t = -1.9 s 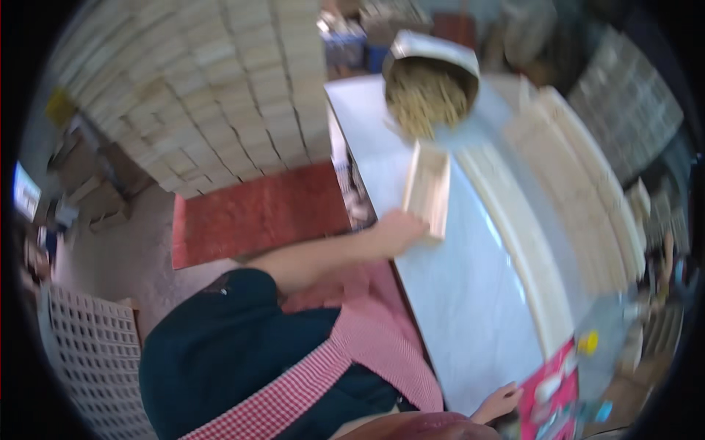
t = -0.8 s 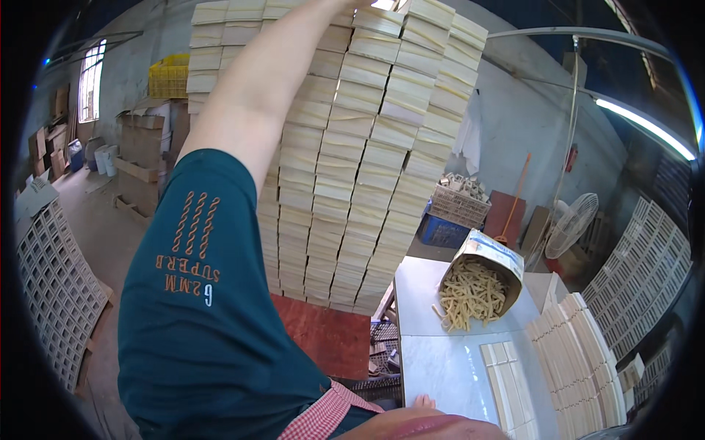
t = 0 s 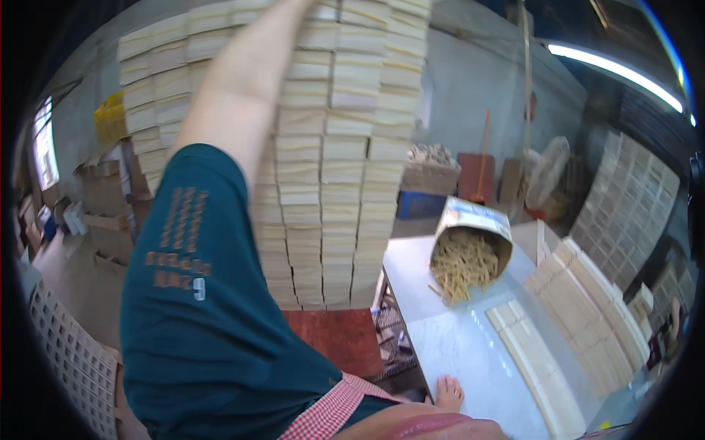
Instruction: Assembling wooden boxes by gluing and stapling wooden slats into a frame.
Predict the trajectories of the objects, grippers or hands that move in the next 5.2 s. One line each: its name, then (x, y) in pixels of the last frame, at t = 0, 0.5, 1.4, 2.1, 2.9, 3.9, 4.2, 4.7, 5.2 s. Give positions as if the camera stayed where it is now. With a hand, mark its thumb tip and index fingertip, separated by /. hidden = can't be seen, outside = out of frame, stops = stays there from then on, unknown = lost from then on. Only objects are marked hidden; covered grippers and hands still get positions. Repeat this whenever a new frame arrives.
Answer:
folding wooden slat frame: (522, 368) (522, 368) (547, 380) (545, 371) (531, 384) (510, 391) stops
left hand: outside (371, 186)/(369, 176) (494, 364)/(502, 353) (471, 324)/(469, 322) (468, 350)/(464, 344) (489, 360)/(486, 349) (496, 354)/(496, 352) (497, 355)/(494, 349) (485, 382)/(497, 352)
right hand: (427, 399)/(440, 380) (426, 396)/(436, 383) (544, 418)/(556, 413) outside outside/(513, 433) (486, 407)/(494, 410) (486, 407)/(494, 410) stops

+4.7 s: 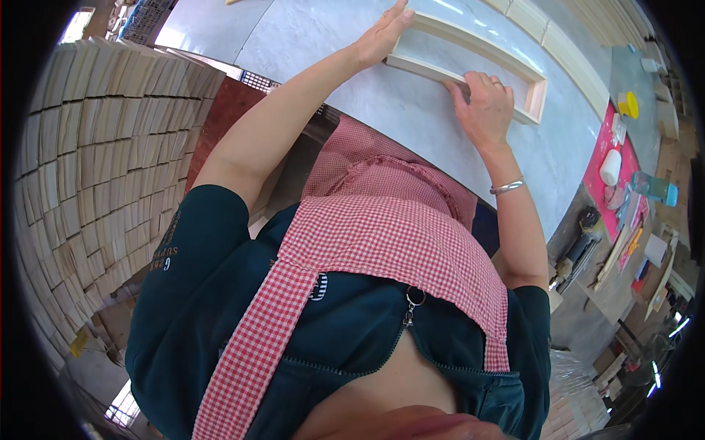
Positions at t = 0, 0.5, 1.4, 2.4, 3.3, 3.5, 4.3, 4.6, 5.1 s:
folding wooden slat frame: (468, 66) (471, 69) (473, 66) (469, 61) (430, 77) (432, 77) (462, 64) (462, 65) (469, 67)
tan rubber band: hidden hidden hidden hidden outside outside (400, 8) (404, 15) (431, 39)
left hand: (411, 10)/(406, 3) (420, 56)/(410, 5) (398, 71)/(414, 16) (397, 69)/(425, 14) (407, 81)/(414, 51) (407, 86)/(422, 50) (406, 80)/(415, 8) (406, 79)/(416, 16) (410, 81)/(416, 21)
right hand: (452, 84)/(467, 87) (453, 85)/(467, 86) (403, 58)/(417, 72) (399, 56)/(417, 61) outside outside (421, 17)/(426, 22) (419, 29)/(426, 33) (404, 95)/(408, 89)

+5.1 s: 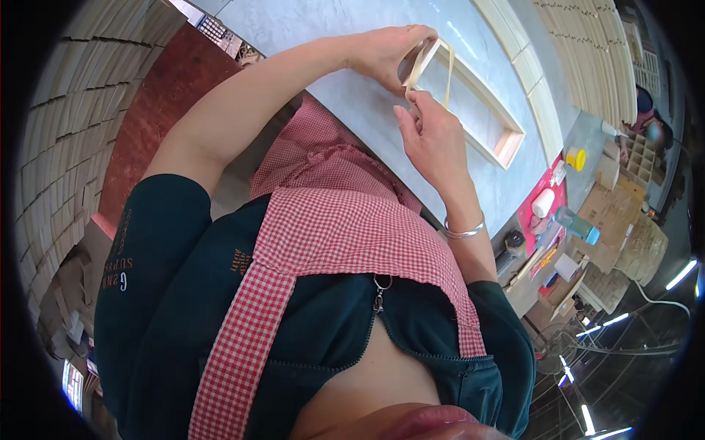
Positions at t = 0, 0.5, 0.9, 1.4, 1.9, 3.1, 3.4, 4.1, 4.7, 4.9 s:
folding wooden slat frame: (467, 103) (464, 104) (465, 105) (459, 104) (465, 106) (469, 108) (466, 107) (474, 111) (469, 145) (463, 136)
tan rubber band: (447, 68) (451, 84) (472, 100) (448, 126) (452, 127) hidden hidden (447, 104) hidden hidden
left hand: (402, 93)/(436, 38) (399, 90)/(432, 39) (404, 98)/(428, 44) (389, 88)/(426, 39) (406, 95)/(429, 43) (412, 104)/(432, 49) (409, 102)/(440, 48) (418, 91)/(426, 47) (425, 78)/(384, 127) (409, 82)/(373, 127)
right hand: (404, 116)/(409, 110) (423, 128)/(423, 114) (494, 175)/(505, 161) (507, 163)/(520, 139) (519, 163)/(530, 158) (426, 109)/(416, 85) (426, 109)/(416, 85) (447, 121)/(471, 95) (409, 141)/(444, 98) (406, 134)/(432, 83)

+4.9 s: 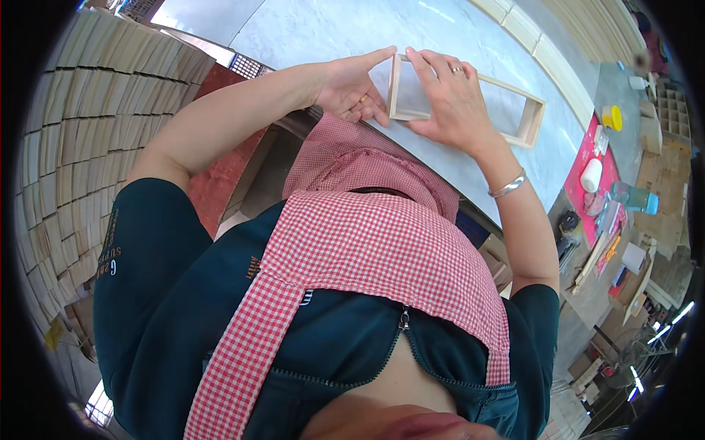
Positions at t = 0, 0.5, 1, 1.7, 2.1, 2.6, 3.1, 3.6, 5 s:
folding wooden slat frame: (467, 99) (464, 102) (462, 106) (466, 119) (473, 122) (470, 114) (476, 113) (477, 114) (469, 114)
white glue bottle with red nozzle: (592, 175) (592, 175) (592, 175) (592, 175) (594, 174) (544, 152) (473, 142) (474, 133) (538, 153)
left hand: (396, 60)/(382, 114) (388, 112)/(398, 55) (381, 113)/(398, 58) (383, 110)/(403, 59) (394, 111)/(415, 60) (400, 108)/(421, 55) (406, 111)/(423, 57) (407, 112)/(422, 58) (395, 109)/(419, 59)
right hand: (412, 112)/(413, 51) (412, 100)/(417, 53) (421, 63)/(413, 55) (541, 106)/(557, 95) (585, 170)/(593, 187) (554, 167)/(562, 160) (478, 151)/(501, 133) (472, 142)/(503, 124) (531, 157)/(557, 156)

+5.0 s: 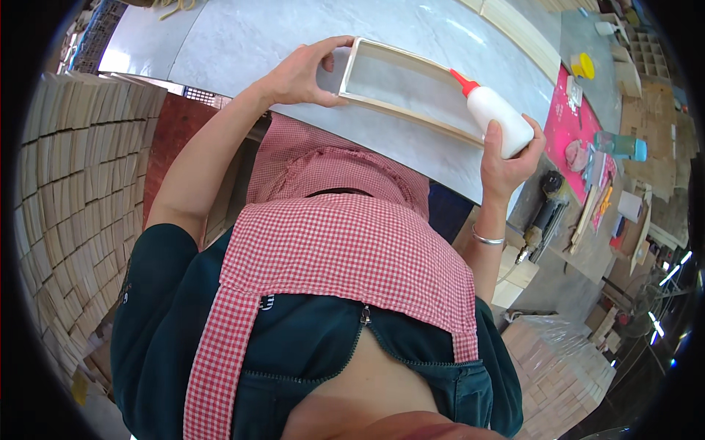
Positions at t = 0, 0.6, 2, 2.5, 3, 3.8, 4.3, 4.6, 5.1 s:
folding wooden slat frame: (416, 89) (422, 92) (425, 91) (427, 90) (423, 91) (417, 96) (425, 91) stops
white glue bottle with red nozzle: (497, 117) hidden (405, 137) (454, 160) (504, 192) (567, 151) (568, 125) stops
left hand: (337, 101)/(352, 44) (334, 99)/(351, 42) (347, 101)/(360, 41) (344, 100)/(359, 40) (336, 98)/(351, 39) (329, 104)/(339, 44) (342, 102)/(353, 46) (351, 100)/(360, 42) (356, 100)/(364, 43)

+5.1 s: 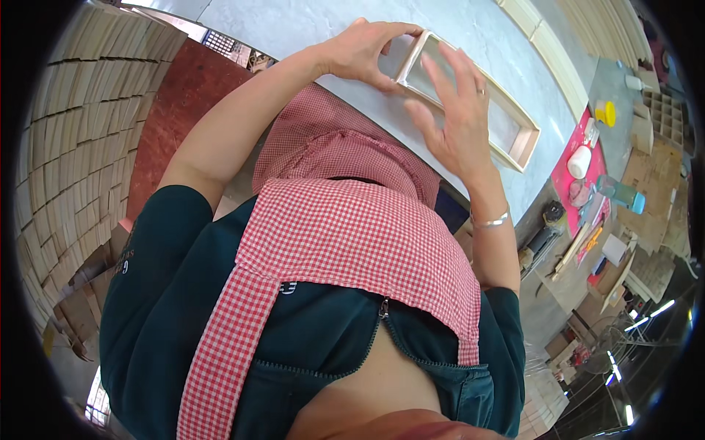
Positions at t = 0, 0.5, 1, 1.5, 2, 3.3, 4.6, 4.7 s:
folding wooden slat frame: (471, 99) (477, 102) (441, 100) (415, 74) (431, 49) (434, 62) (429, 88) (426, 87)
thin flat wooden panels: hidden hidden hidden hidden hidden (456, 357) (515, 115) (513, 112)
left hand: (398, 90)/(419, 37) (406, 90)/(426, 36) (354, 77)/(387, 21) (337, 64)/(363, 14) (352, 42)/outside (357, 63)/(381, 7) (331, 71)/(362, 15) (332, 72)/(361, 15)
right hand: (401, 108)/(416, 68) (407, 119)/(425, 85) (581, 192)/(581, 196) (569, 185)/(568, 189) (443, 325)/(441, 324) (466, 344)/(458, 347) (522, 159)/(542, 157) (516, 156)/(539, 153)

